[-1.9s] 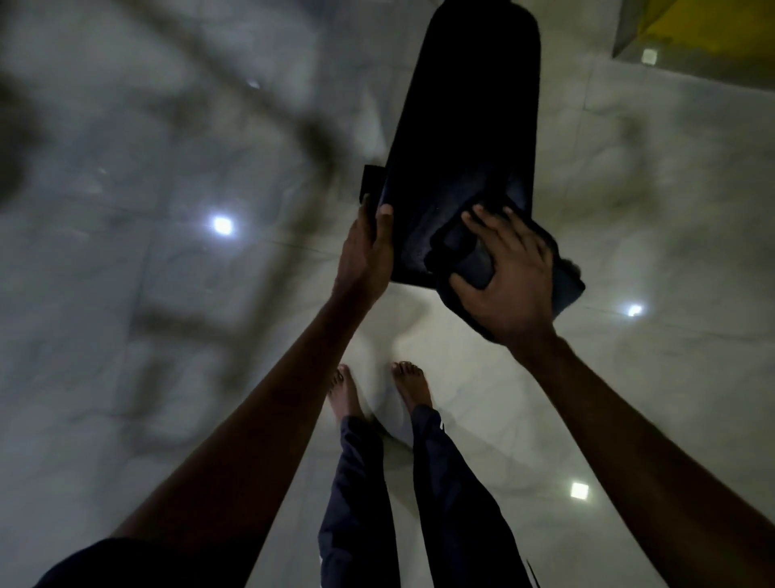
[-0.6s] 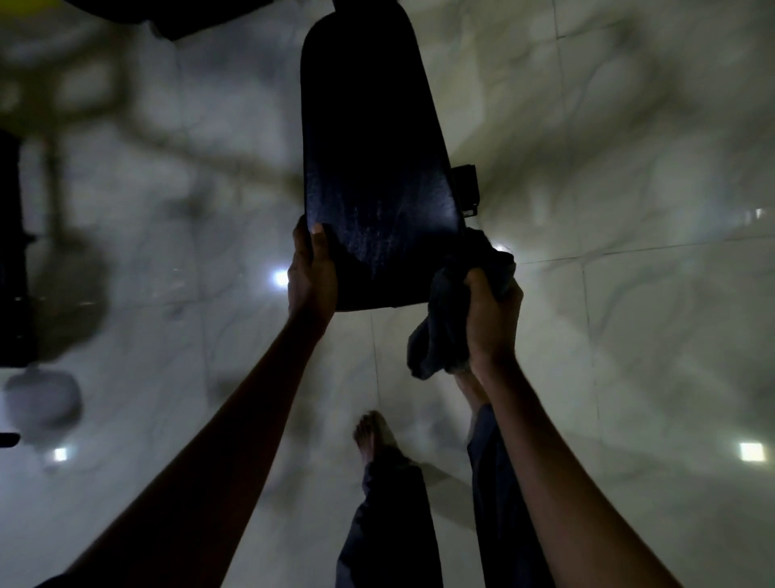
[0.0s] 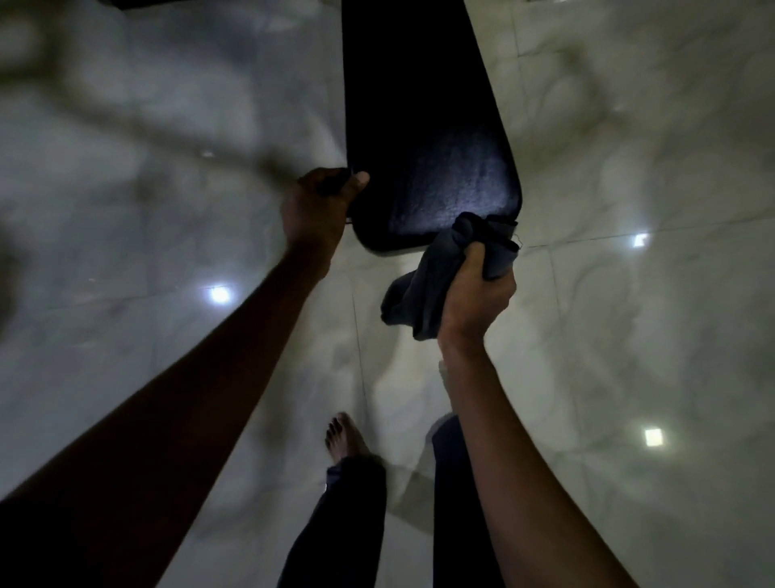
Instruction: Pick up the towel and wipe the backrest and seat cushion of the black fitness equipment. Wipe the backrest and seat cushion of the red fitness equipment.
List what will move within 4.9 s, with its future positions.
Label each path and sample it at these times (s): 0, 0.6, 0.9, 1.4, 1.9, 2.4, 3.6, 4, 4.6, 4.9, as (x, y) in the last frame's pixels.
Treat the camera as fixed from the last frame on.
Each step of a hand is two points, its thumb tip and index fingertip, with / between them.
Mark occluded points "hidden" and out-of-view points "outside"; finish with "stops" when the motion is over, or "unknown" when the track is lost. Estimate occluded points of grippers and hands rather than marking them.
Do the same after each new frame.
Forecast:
dark gray towel: (446, 269) (350, 306) (339, 321) (295, 281) hidden hidden hidden hidden hidden hidden
left hand: (361, 176)/(356, 178) (360, 188)/(343, 200) (357, 184)/(344, 202) (121, 233)/(116, 185) unknown
right hand: (475, 246)/(475, 239) (368, 276)/(379, 270) (351, 291)/(356, 285) (216, 191)/(273, 202) unknown

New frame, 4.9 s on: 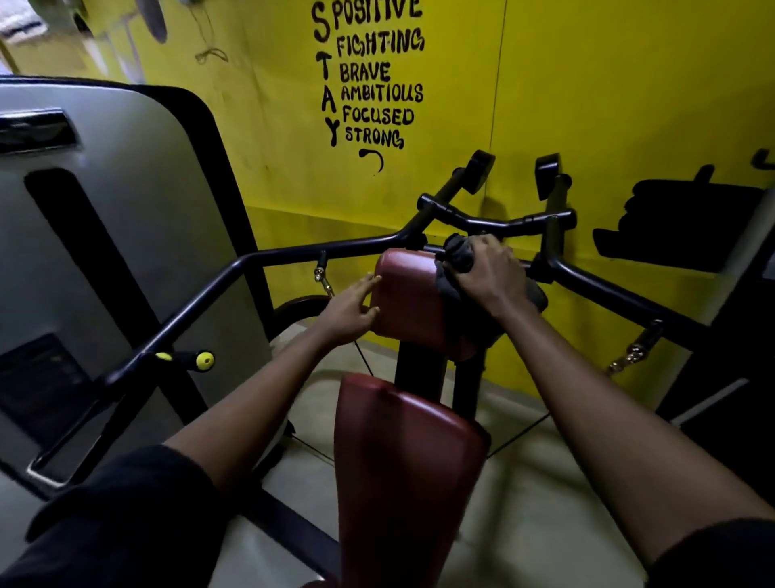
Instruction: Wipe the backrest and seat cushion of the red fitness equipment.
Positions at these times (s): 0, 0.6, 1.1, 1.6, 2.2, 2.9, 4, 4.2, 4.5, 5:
dark gray towel: (478, 291) (478, 303) (449, 299) (429, 295) (411, 295) (408, 324) (436, 285) (451, 297) (434, 287) (447, 328)
left hand: (375, 311)/(379, 277) (384, 318)/(374, 280) (354, 295)/(373, 268) (369, 327)/(372, 306) (377, 381)/(366, 388) (374, 379)/(375, 384) (380, 301)/(379, 277) (381, 300)/(378, 272) (381, 300)/(380, 273) (382, 301)/(384, 278)
right hand: (445, 266)/(467, 252) (438, 297)/(456, 261) (416, 289)/(435, 255) (396, 288)/(417, 254) (377, 307)/(381, 276) (377, 331)/(372, 306) (398, 275)/(412, 252) (418, 279)/(439, 261) (384, 266)/(408, 251) (441, 316)/(477, 303)

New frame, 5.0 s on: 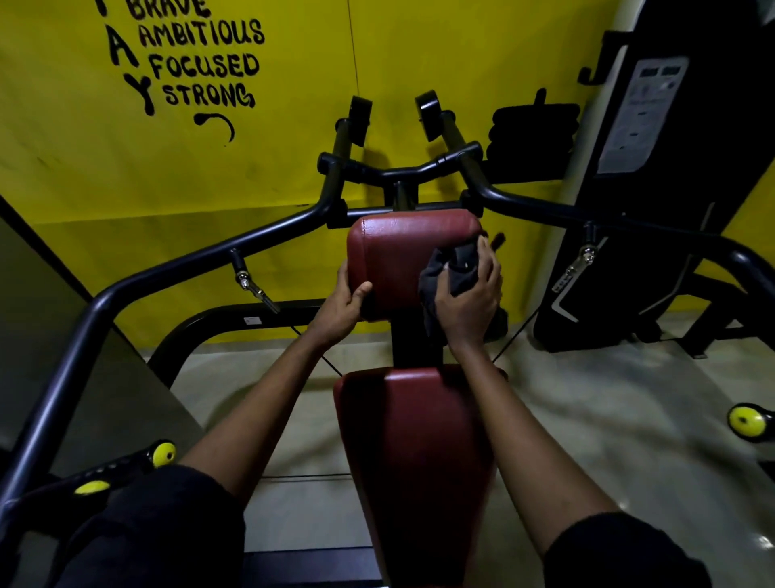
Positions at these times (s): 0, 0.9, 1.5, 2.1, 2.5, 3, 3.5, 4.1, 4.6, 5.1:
dark gray towel: (458, 285) (385, 337) (394, 388) (446, 402) (440, 408) (443, 402) (409, 399) (390, 393) (381, 401) (382, 414)
left hand: (371, 281)/(353, 255) (369, 284)/(358, 266) (356, 282)/(355, 283) (348, 396)/(340, 382) (348, 453)/(339, 418) (345, 473)/(340, 426) (348, 489)/(341, 444) (374, 506)/(345, 466) (396, 547)/(378, 501) (383, 565)/(370, 519)
right hand: (449, 274)/(480, 249) (416, 316)/(426, 317) (369, 364)/(388, 350) (396, 408)/(407, 371) (409, 407)/(411, 373) (423, 416)/(413, 375) (395, 413)/(395, 372) (360, 424)/(353, 375) (368, 439)/(338, 404) (374, 453)/(342, 419)

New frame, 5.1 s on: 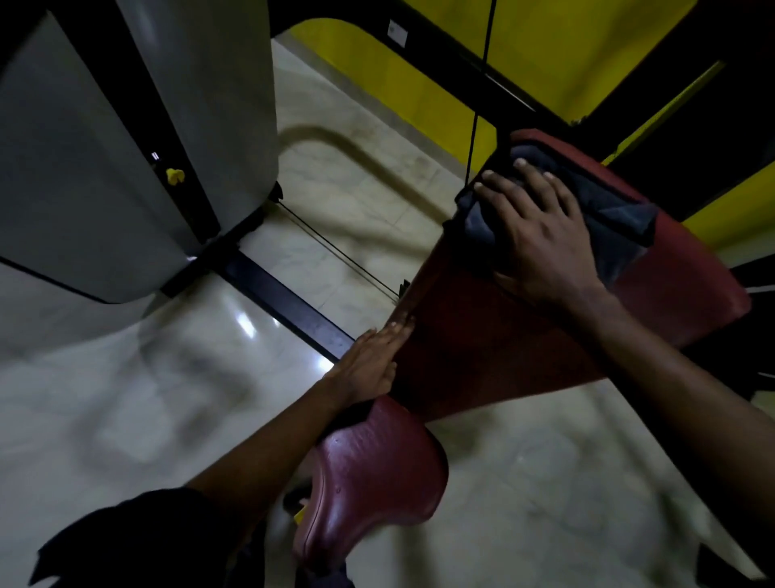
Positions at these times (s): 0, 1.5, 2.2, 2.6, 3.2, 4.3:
dark gray towel: (551, 221) (477, 272) (429, 303) (419, 313) (399, 335) (455, 373)
left hand: (392, 363)/(409, 318) (371, 398)/(364, 362) (360, 408)/(353, 385) (358, 411)/(341, 384) (355, 413)/(340, 375) (355, 411)/(349, 374)
right hand: (492, 259)/(492, 185) (416, 295)/(418, 268) (401, 340)/(400, 320) (402, 374)/(400, 353) (363, 360)/(363, 341) (432, 391)/(418, 381)

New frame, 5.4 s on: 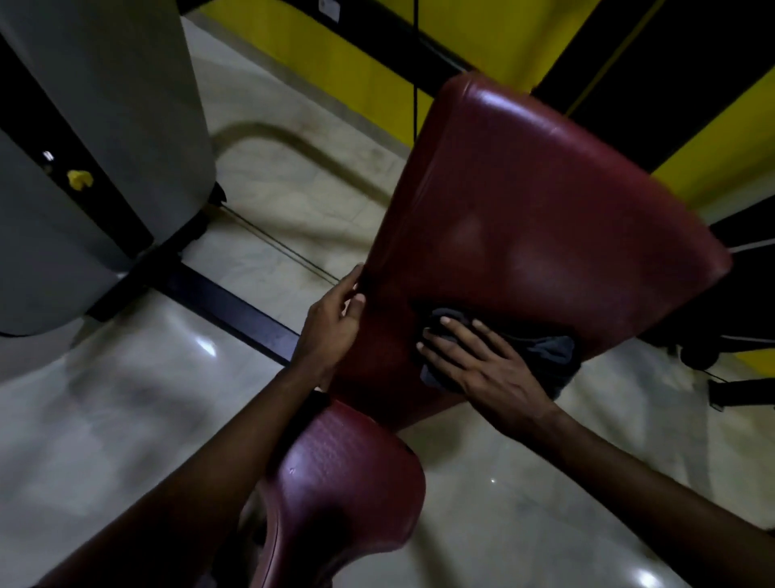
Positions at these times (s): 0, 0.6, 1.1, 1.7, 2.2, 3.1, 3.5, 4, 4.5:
dark gray towel: (503, 354) (567, 280) (578, 269) (587, 296) (580, 325) (628, 317) (631, 318) (527, 367) (480, 366)
left hand: (359, 295)/(361, 260) (396, 226)/(392, 199) (389, 223)/(394, 197) (472, 215)/(485, 146) (514, 248)/(538, 177) (594, 263)/(635, 199) (595, 263)/(633, 201) (547, 272)/(592, 223) (506, 280)/(555, 250)
right hand: (465, 365)/(431, 333) (526, 299)/(548, 209) (538, 281)/(595, 201) (556, 296)/(632, 241) (571, 326)/(641, 293) (657, 310)/(693, 300) (662, 310)/(679, 308) (559, 368)/(574, 374) (479, 351)/(496, 376)

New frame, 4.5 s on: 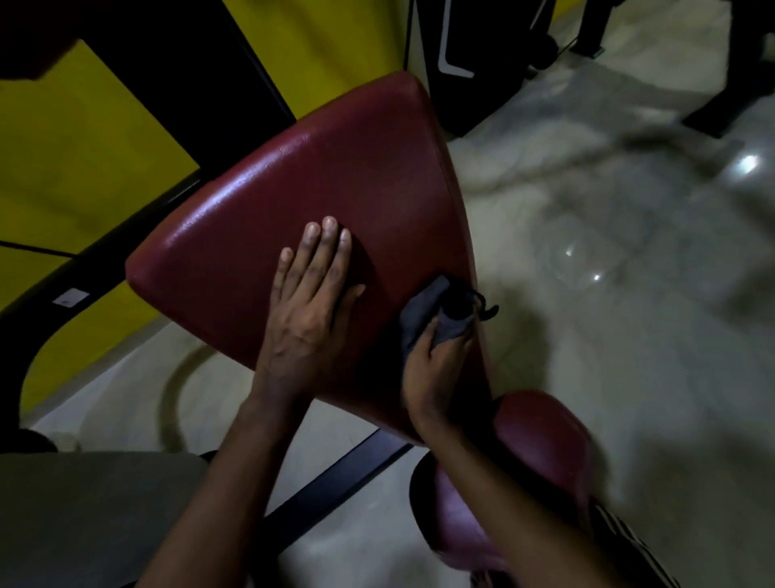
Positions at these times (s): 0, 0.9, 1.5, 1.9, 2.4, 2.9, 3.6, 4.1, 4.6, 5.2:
dark gray towel: (438, 318) (466, 312) (481, 365) (484, 363) (454, 404) (421, 450) (544, 431) (526, 452) (527, 469) (524, 457)
left hand: (350, 283)/(334, 231) (414, 282)/(419, 238) (416, 306)/(443, 265) (419, 317)/(450, 272) unknown
right hand: (421, 318)/(456, 302) (465, 319)/(481, 296) (483, 337)/(481, 331) (484, 331)/(481, 327) unknown

